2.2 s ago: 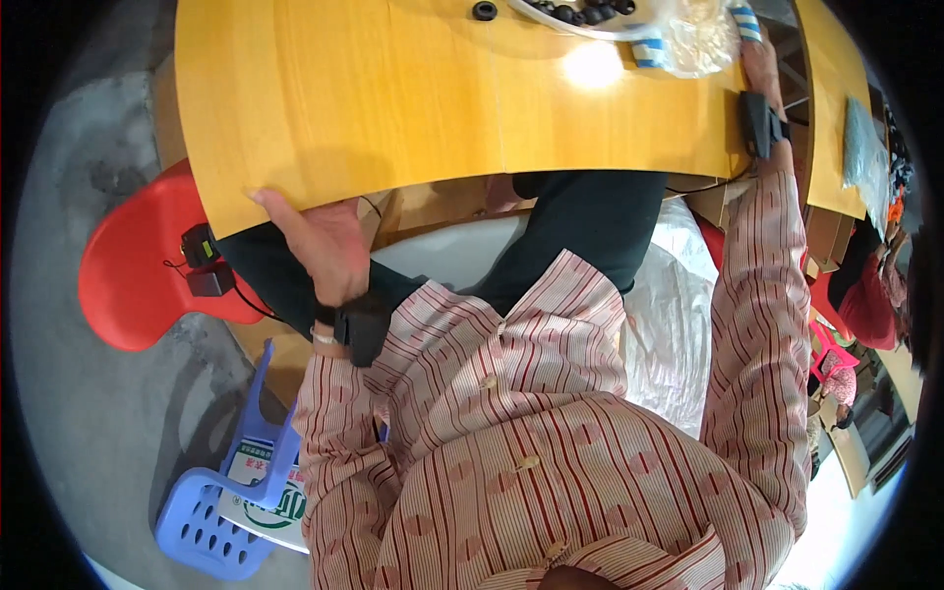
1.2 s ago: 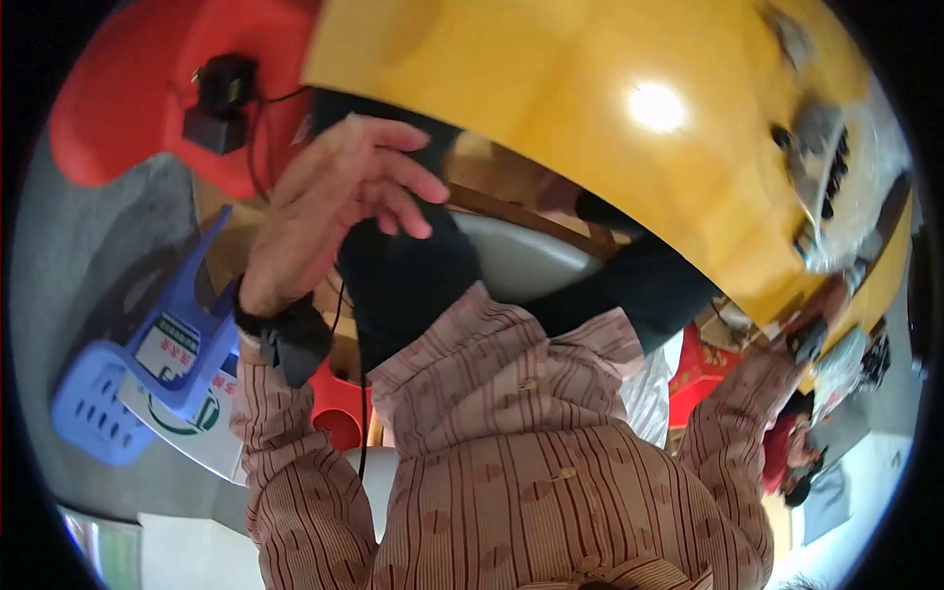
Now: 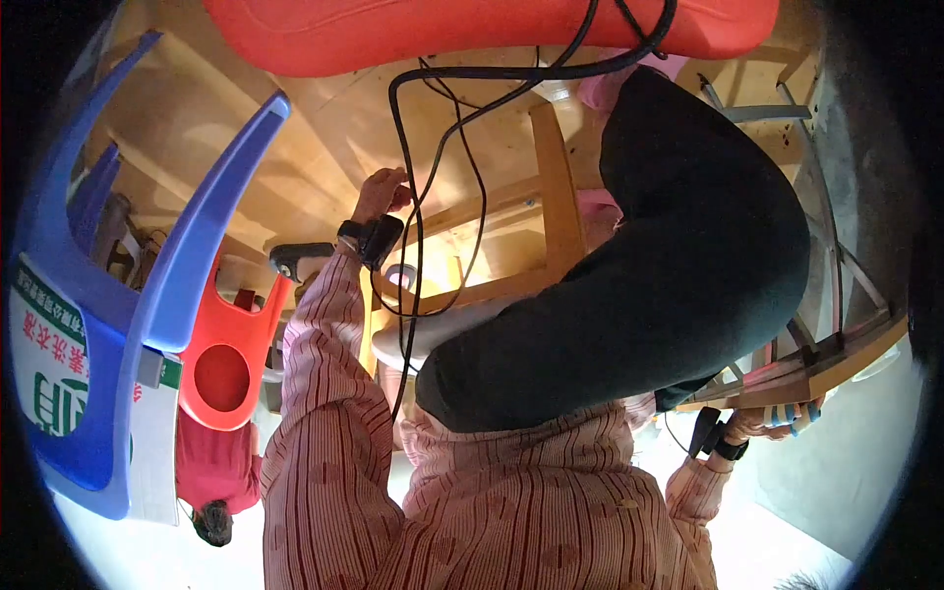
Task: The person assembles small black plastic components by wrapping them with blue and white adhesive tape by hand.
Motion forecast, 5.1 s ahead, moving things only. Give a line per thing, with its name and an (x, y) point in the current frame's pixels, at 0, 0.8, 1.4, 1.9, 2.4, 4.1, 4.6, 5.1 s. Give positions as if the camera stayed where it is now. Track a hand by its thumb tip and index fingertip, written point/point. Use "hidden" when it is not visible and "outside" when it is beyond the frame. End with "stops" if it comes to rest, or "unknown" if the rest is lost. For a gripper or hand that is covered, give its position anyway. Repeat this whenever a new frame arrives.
left hand: (401, 165)/(408, 178) (236, 123)/(249, 121) (646, 419)/(673, 221) (545, 412)/(537, 300) (566, 350)/(607, 266) (363, 224)/(373, 192) (367, 206)/(359, 172) (381, 185)/(372, 144)
right hand: (777, 407)/(816, 398) (684, 442)/(709, 438) (585, 266)/(593, 240) (508, 234)/(514, 214) (533, 200)/(536, 184) (529, 317)/(519, 308) (520, 279)/(522, 270) (599, 237)/(590, 231)

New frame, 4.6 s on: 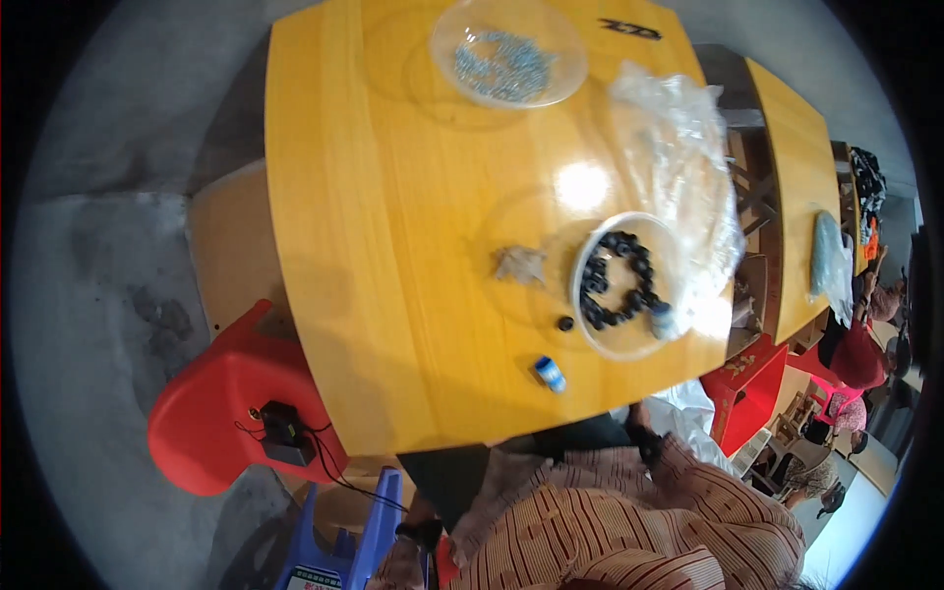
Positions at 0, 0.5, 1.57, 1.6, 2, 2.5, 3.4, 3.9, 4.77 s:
left hand: (430, 483)/(426, 472) (417, 476)/(410, 463) (378, 400)/(378, 390) (377, 399)/(377, 390) (374, 422)/(375, 408) (290, 437)/(298, 431) (525, 316)/(522, 298) (404, 449)/(411, 432) (435, 541)/(438, 528)
right hand: (616, 403)/(615, 395) (598, 330)/(597, 331) (611, 364)/(611, 368) (604, 363)/(604, 368) (624, 390)/(619, 393) (683, 345)/(679, 340) (710, 356)/(730, 338) (796, 423)/(812, 418) (843, 365)/(850, 357)

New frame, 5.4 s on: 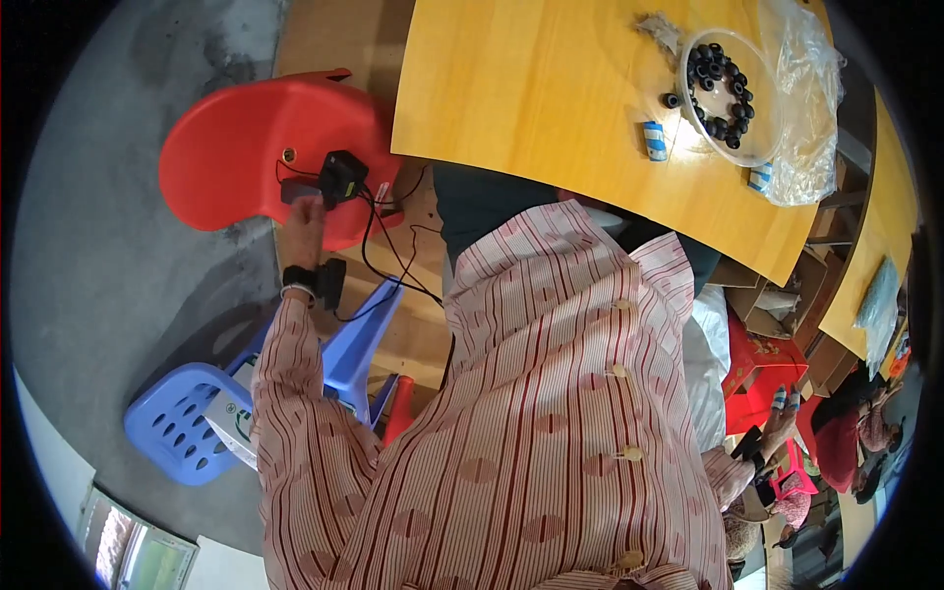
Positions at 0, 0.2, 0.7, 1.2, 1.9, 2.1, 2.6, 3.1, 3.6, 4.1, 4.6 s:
clear plastic bag: (802, 106) (802, 106) (802, 106) (802, 106) (802, 106) (802, 106) (802, 106) (802, 106) (802, 106) (806, 99) (772, 31)
red plastic chair: (268, 155) (268, 155) (274, 153) (271, 150) (285, 173) (277, 146) stops
left hand: (326, 199)/(325, 199) (367, 186)/(368, 177) (428, 204)/(433, 183) (439, 219)/(449, 209) (461, 225)/(470, 211) (449, 229)/(456, 215) (397, 239)/(394, 232) (357, 81)/(355, 73) (765, 153)/(779, 146) (770, 82)/(765, 78) outside
right hand: (795, 403)/(795, 400) (788, 403)/(786, 401) (774, 412)/(771, 409) (777, 396)/(776, 389) (773, 360)/(774, 353) (764, 345)/(766, 338) (711, 336)/(716, 336) (661, 332)/(670, 322) (695, 319)/(699, 312) (718, 320)/(720, 310) (743, 311)/(744, 300)

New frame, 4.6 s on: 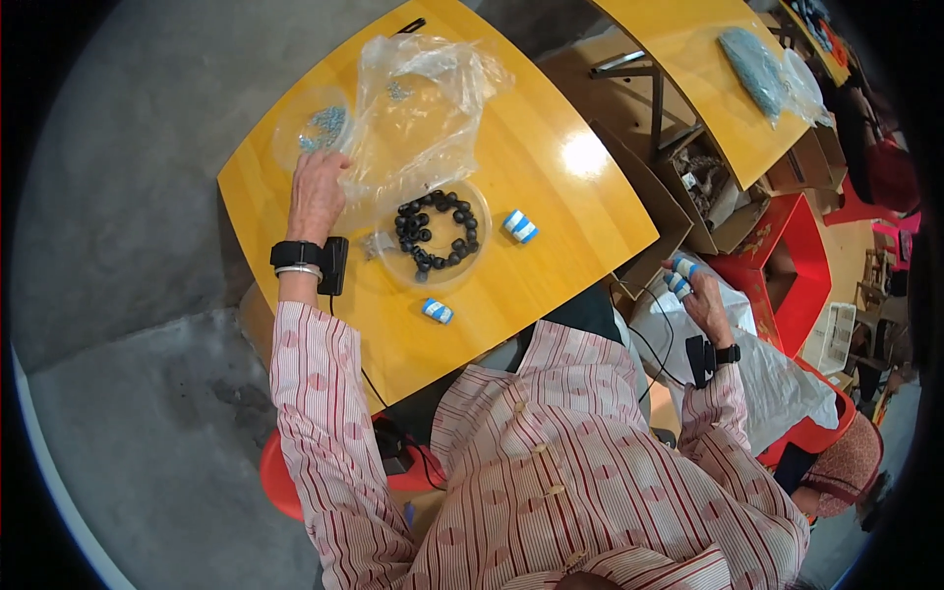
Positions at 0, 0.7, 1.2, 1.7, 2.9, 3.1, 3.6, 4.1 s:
clear plastic bag: (416, 121) (398, 141) stops
clear bowl of black plastic parts: (435, 230) (435, 230) (435, 230) (435, 230) (435, 230) (435, 230) (428, 235) (328, 328)
handful of small metal springs: hidden hidden hidden hidden (387, 144) (414, 185) stops
left hand: (329, 180)/(342, 165) (288, 183)/(294, 176) (341, 140)/(331, 112) (343, 138)/(327, 119) (382, 143)/(378, 130) (372, 182)/(359, 168) (390, 256)/(379, 246) (306, 356)/(301, 343)
right hand: (672, 276)/(668, 266) (669, 273)/(664, 263) (682, 286)/(678, 274) (684, 287)/(677, 272) (678, 285)/(674, 271) (667, 263)/(662, 248) (529, 191)/(509, 175) (482, 213)/(468, 210)

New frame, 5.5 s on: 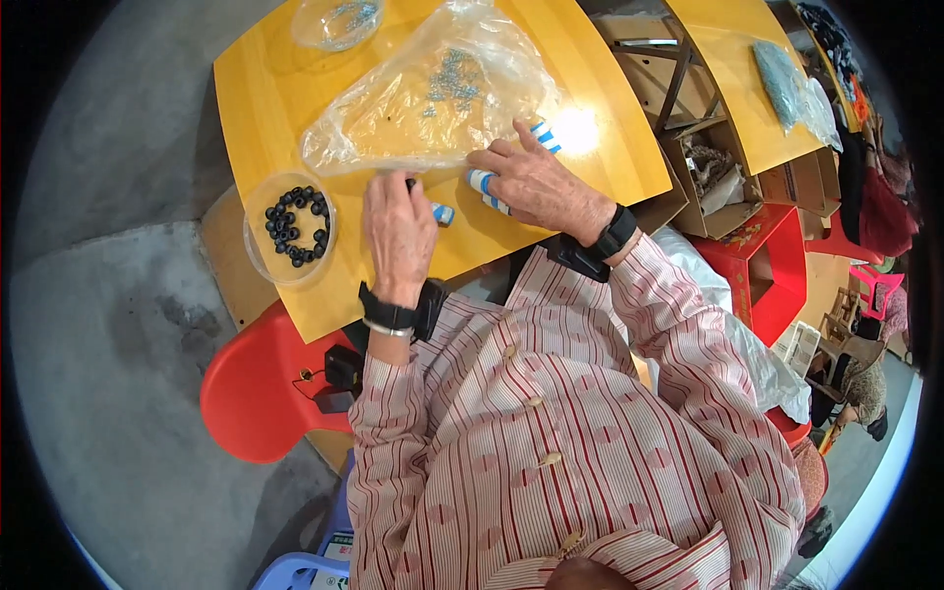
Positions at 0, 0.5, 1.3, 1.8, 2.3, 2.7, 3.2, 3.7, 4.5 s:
round black plastic cap: (410, 183) (409, 243) (393, 263) hidden hidden hidden (433, 212) (440, 226) (402, 277)
single small metal spring: hidden hidden hidden hidden hidden hidden (455, 198) (449, 220) (408, 273)
left hand: (417, 187)/(409, 172) (420, 239)/(408, 237) (406, 260)/(392, 255) (427, 194)/(425, 188) (430, 191)/(429, 190) (429, 179)/(424, 173) (444, 224)/(433, 199) (445, 239)/(438, 209) (406, 279)/(412, 258)
right hand: (503, 192)/(492, 186) (518, 116)/(489, 86) (495, 116)/(483, 101) (485, 129)/(449, 88) (493, 123)/(454, 86) (475, 147)/(438, 88) (480, 200)/(434, 143) (495, 218)/(447, 176) (455, 199)/(402, 177)

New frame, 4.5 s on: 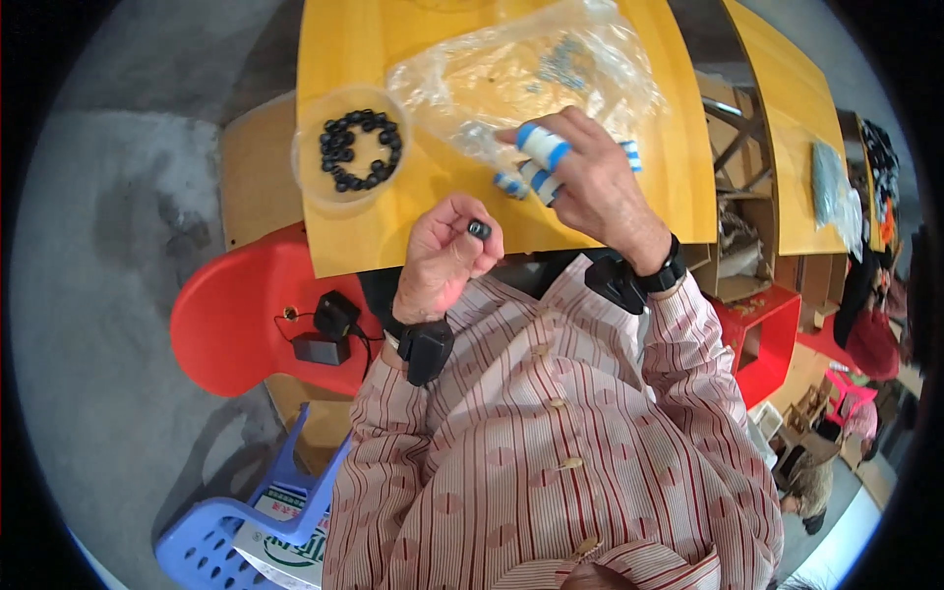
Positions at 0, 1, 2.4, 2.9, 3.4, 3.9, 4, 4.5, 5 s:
clear bowl of black plastic parts: (354, 147) (647, 167) (676, 189) stops
round black plastic cap: (479, 229) (495, 284) (513, 252) (508, 253) (519, 255) (549, 289) (551, 299) (570, 311) (571, 338)
single small metal spring: (476, 229) (495, 284) (516, 253) (511, 254) (522, 255) (551, 288) (553, 298) (573, 312) hidden
black plastic plunger piece: hidden hidden hidden hidden hidden hidden hidden (619, 304) (598, 345)
left hand: (476, 234)/(483, 216) (498, 299)/(495, 278) (517, 262)/(512, 243) (510, 262)/(507, 241) (519, 265)/(516, 244) (547, 305)/(546, 278) (551, 315)/(550, 287) (568, 328)/(569, 298) (572, 359)/(573, 322)
right hand: (543, 174)/(508, 132) (663, 261)/(661, 235) (665, 223)/(649, 195) (667, 220)/(662, 207) (660, 209)/(656, 200) (670, 190)/(671, 178) (676, 210)/(672, 192) (628, 313)/(624, 286) (604, 358)/(606, 332)

